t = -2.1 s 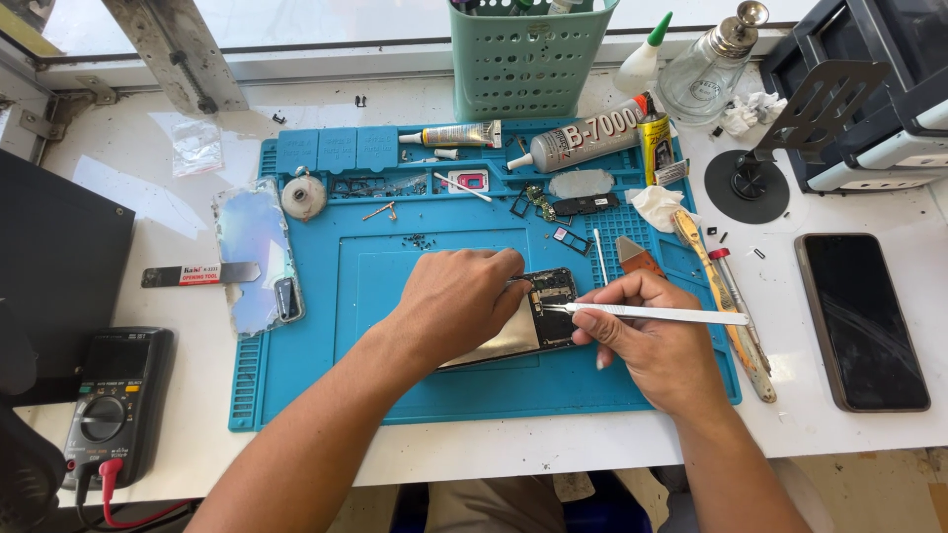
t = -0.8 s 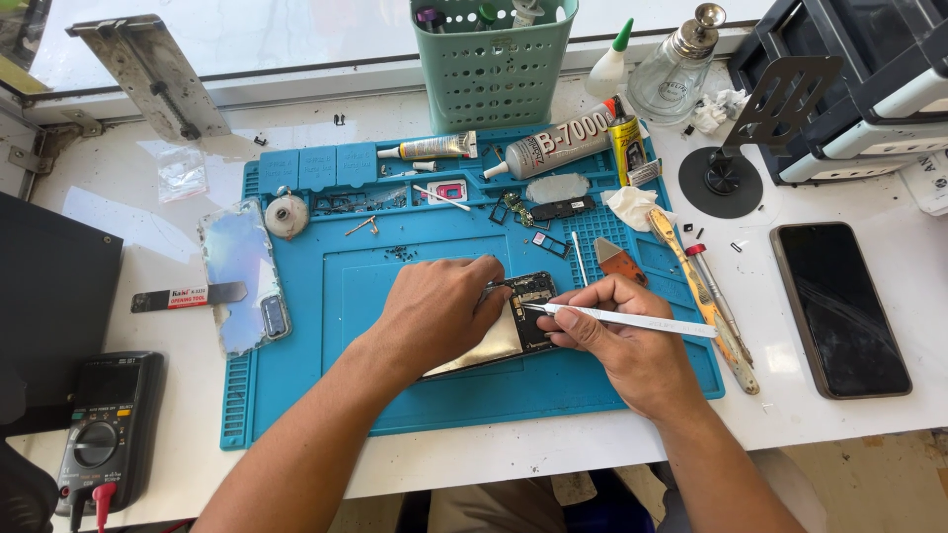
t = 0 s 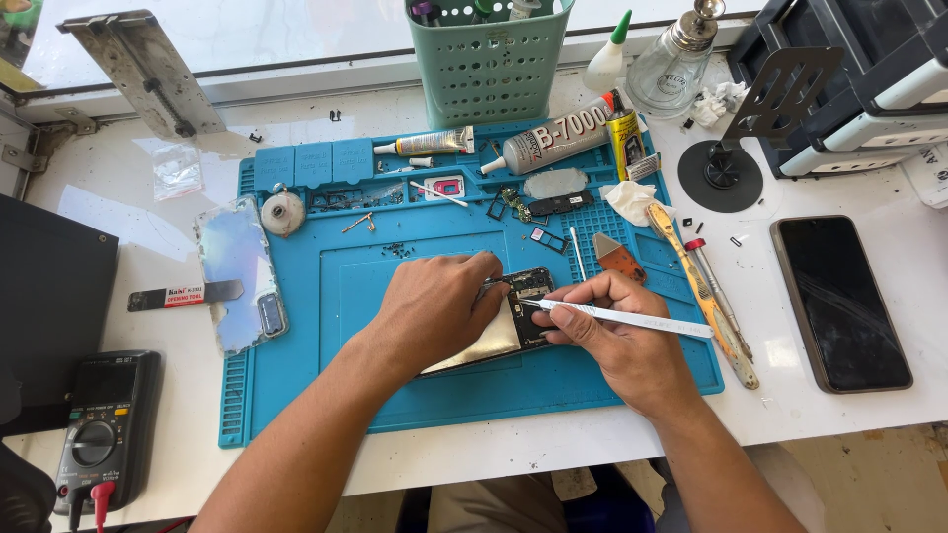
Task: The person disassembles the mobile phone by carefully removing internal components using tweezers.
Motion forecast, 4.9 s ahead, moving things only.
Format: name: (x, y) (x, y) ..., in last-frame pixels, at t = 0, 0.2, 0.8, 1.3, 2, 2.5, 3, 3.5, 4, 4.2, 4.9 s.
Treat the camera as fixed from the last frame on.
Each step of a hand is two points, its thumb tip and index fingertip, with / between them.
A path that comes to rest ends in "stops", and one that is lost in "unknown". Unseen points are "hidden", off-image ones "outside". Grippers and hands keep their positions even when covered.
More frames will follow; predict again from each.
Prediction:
opened smartphone with exposed internals: (472, 323) (472, 323) (471, 324) (473, 324) (493, 319) (490, 311) (481, 282) (489, 307) (480, 330) (484, 326) (448, 286)
long metal tweezers: (619, 315) (618, 317) (620, 316) (624, 317) (714, 333) (674, 283) (631, 336) (641, 297) (724, 271) (738, 267) (773, 273)
left hand: (500, 282)/(494, 278) (499, 283)/(494, 279) (499, 281)/(493, 280) (498, 281)/(495, 279) (526, 379)/(504, 279) (520, 356)/(499, 271) (526, 322)/(475, 219) (527, 351)/(496, 252) (522, 383)/(509, 289) (521, 378)/(510, 284) (422, 237)/(536, 276)
right hand: (555, 306)/(558, 304) (556, 307)/(559, 305) (560, 305)/(563, 303) (566, 307)/(571, 304) (659, 285)/(690, 288) (667, 324)/(653, 300) (619, 344)/(622, 322) (643, 319)/(641, 309) (723, 292)/(700, 299) (733, 288)/(712, 292) (766, 287)/(748, 293)

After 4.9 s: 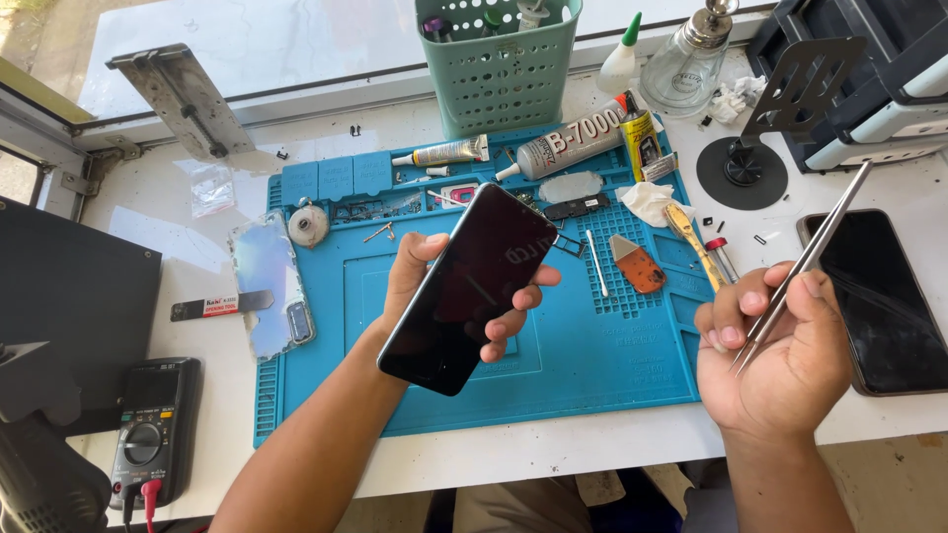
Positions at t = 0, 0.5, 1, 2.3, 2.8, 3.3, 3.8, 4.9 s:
opened smartphone with exposed internals: (468, 289) (474, 289) (484, 305) (506, 323) stops
long metal tweezers: (803, 268) (811, 256) (814, 261) (706, 348) (723, 358) (716, 368) stops
left hand: (442, 241)/(555, 277) (457, 242)/(560, 278) (502, 303)/(556, 291) (553, 368)/(533, 264) (557, 377)/(531, 268) (562, 363)/(554, 267) (562, 362)/(546, 293) (564, 367)/(531, 288)
right hand: (796, 282)/(777, 289) (797, 274)/(783, 278) (789, 278)/(776, 275) (640, 347)/(650, 325) (645, 350)/(659, 328) (637, 350)/(647, 346) (640, 349)/(651, 345) (642, 352)/(654, 348)

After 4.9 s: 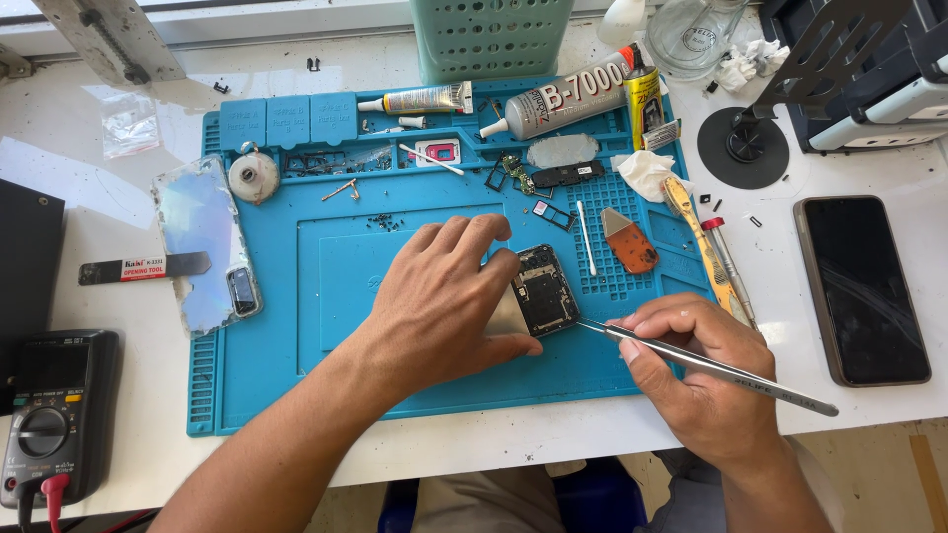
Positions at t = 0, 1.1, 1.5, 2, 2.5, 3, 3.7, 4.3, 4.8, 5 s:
long metal tweezers: (707, 366) (653, 403) (640, 398) (626, 389) (655, 395) (643, 389) (653, 389) (635, 387) stops
left hand: (539, 353)/(508, 267) (537, 356)/(525, 234) (537, 348)/(531, 229) (536, 346)/(539, 229) (541, 341)/(533, 225) (541, 346)/(544, 230) (545, 344)/(541, 227) (545, 343)/(548, 229) stops
right hand: (625, 343)/(637, 339) (590, 355)/(609, 357) (585, 344)/(598, 360) (575, 337)/(588, 348) (594, 344)/(610, 354) (585, 333)/(595, 348) (593, 340)/(607, 352) (583, 333)/(595, 339) stops

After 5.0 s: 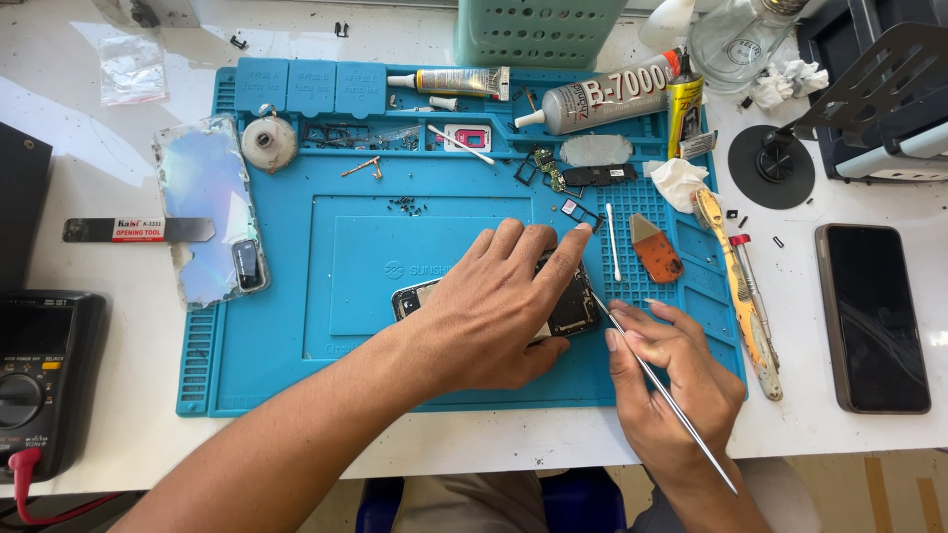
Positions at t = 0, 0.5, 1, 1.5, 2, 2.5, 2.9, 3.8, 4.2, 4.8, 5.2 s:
long metal tweezers: (664, 392) (648, 402) (695, 370) (686, 374) (648, 392) (705, 345) (696, 364) (726, 381) (725, 383) (733, 397) (713, 399)
left hand: (564, 351)/(584, 232) (562, 350)/(582, 233) (567, 349)/(585, 240) (562, 346)/(583, 257) (555, 346)/(582, 274) (574, 326)/(588, 278) (588, 299)/(578, 290) (592, 285)/(587, 284) (603, 312)/(602, 306) (598, 316)/(599, 310) (572, 340)/(572, 333)
right hand: (612, 336)/(623, 348) (602, 342)/(617, 354) (624, 329)/(643, 332) (609, 332)/(627, 333) (593, 334)/(610, 342) (625, 309)/(639, 310) (614, 319)/(634, 319) (649, 322)/(660, 333) (643, 328)/(657, 334) (665, 342)/(676, 352) (651, 361)/(661, 367)

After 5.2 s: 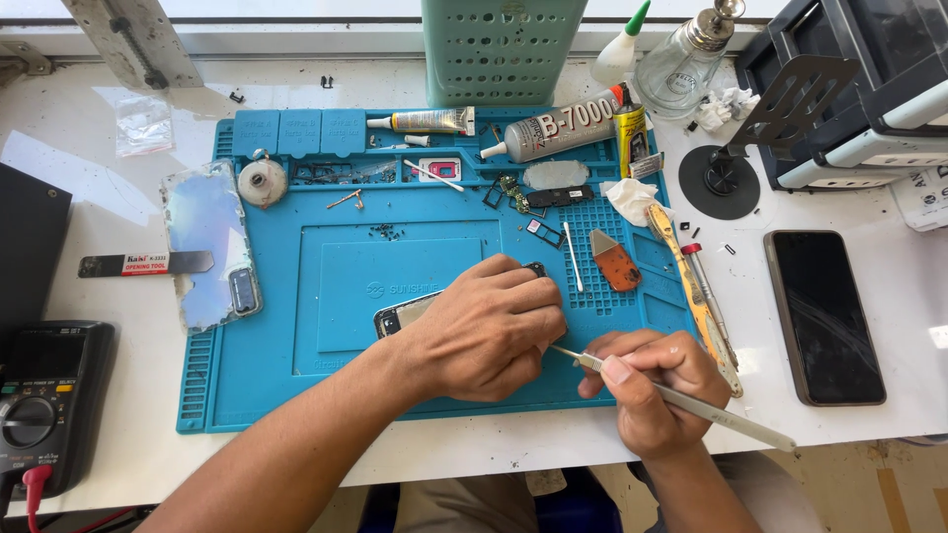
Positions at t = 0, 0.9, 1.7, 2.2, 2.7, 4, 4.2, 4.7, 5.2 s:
opened smartphone with exposed internals: (468, 324) (485, 334) stops
long metal tweezers: (671, 395) (671, 369) (642, 376) (629, 372) (647, 376) (627, 375) (624, 378) (617, 369) (657, 359)
left hand: (540, 346)/(541, 341) (626, 505)/(588, 477) (560, 366)/(534, 275) (560, 369)/(534, 275) (561, 364)/(533, 270) (562, 371)/(535, 286) stops
right hand: (613, 363)/(624, 369) (615, 327)/(629, 326) (588, 332)/(601, 333) (578, 327)/(591, 327) (593, 333)/(603, 332) (575, 328)/(589, 329) (572, 329)/(587, 332) (568, 320)/(581, 324) (594, 313)/(605, 315)

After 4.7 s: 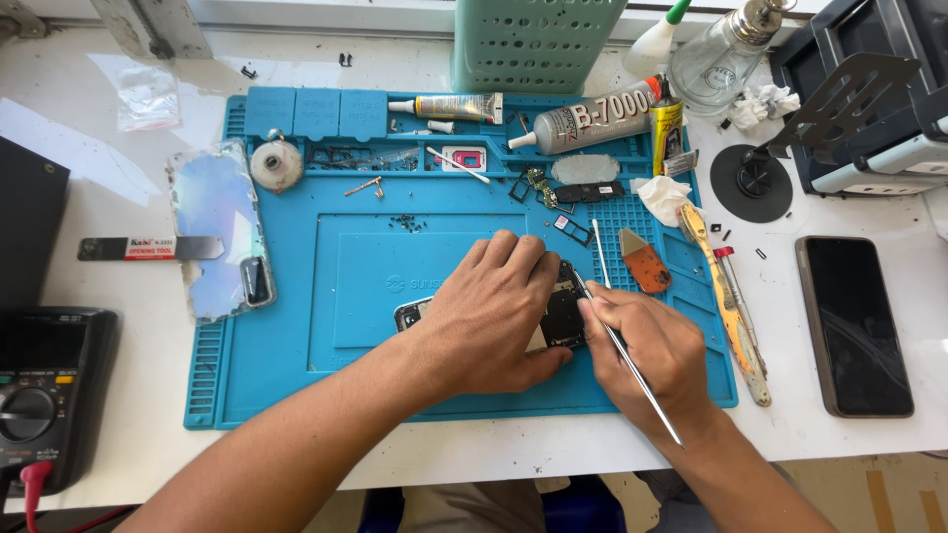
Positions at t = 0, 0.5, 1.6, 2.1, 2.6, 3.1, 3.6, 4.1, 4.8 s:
long metal tweezers: (628, 360) (671, 351) (645, 366) (686, 361) (685, 346) (695, 345) (733, 349) (756, 362) (681, 348)
left hand: (568, 362)/(547, 272) (570, 360)/(549, 275) (560, 360)/(549, 273) (569, 325)/(556, 268) (573, 292)/(575, 295) (580, 265)/(565, 273) (577, 257)/(572, 256) (590, 501)/(628, 478) (555, 379)/(535, 259)
right hand: (580, 309)/(593, 313) (608, 302)/(619, 304) (591, 306)/(605, 328) (618, 303)/(623, 319) (621, 299)/(619, 314) (635, 297)/(633, 307) (672, 299)/(667, 310) (693, 300)/(696, 320) (605, 304)/(625, 303)

